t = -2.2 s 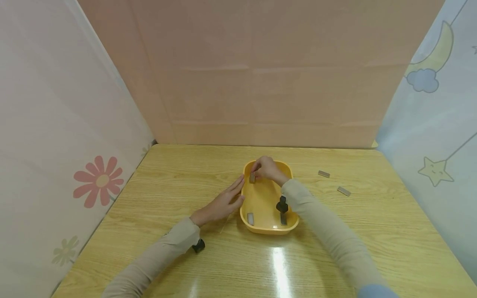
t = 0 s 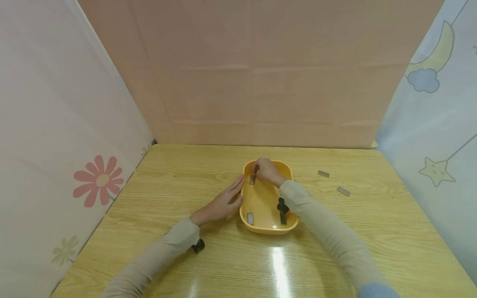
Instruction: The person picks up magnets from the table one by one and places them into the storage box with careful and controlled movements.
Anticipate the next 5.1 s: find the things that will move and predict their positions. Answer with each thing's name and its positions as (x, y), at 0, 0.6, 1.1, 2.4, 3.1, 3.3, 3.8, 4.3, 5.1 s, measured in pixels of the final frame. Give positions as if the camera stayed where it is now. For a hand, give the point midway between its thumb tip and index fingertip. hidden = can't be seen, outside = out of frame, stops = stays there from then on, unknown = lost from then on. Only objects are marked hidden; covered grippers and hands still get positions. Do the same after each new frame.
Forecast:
right hand: (260, 175) (260, 172) (258, 172) (259, 169) (264, 167) (266, 166) (270, 167) (275, 167) (285, 168)

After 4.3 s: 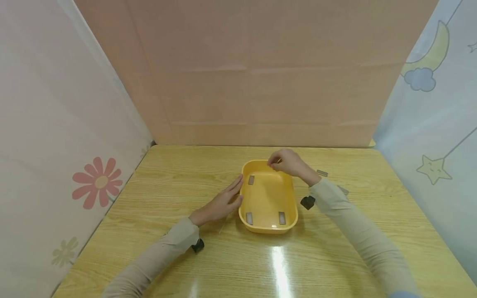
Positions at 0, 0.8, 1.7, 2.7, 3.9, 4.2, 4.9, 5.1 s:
right hand: (274, 167) (283, 167) (292, 170) (308, 175) (323, 182) (327, 183) (338, 186) (341, 187)

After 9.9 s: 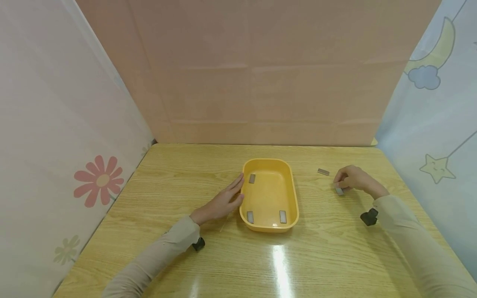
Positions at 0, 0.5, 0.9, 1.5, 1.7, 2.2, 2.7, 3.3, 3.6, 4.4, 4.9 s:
small grey rectangular magnet: (339, 190) (334, 188) (331, 186) (327, 184) (325, 182) (321, 180) (315, 177) (311, 175) (309, 173) (305, 168) (301, 165)
right hand: (341, 186) (338, 185) (336, 183) (331, 180) (329, 179) (325, 176) (319, 174) (315, 172) (314, 171) (310, 166) (306, 161)

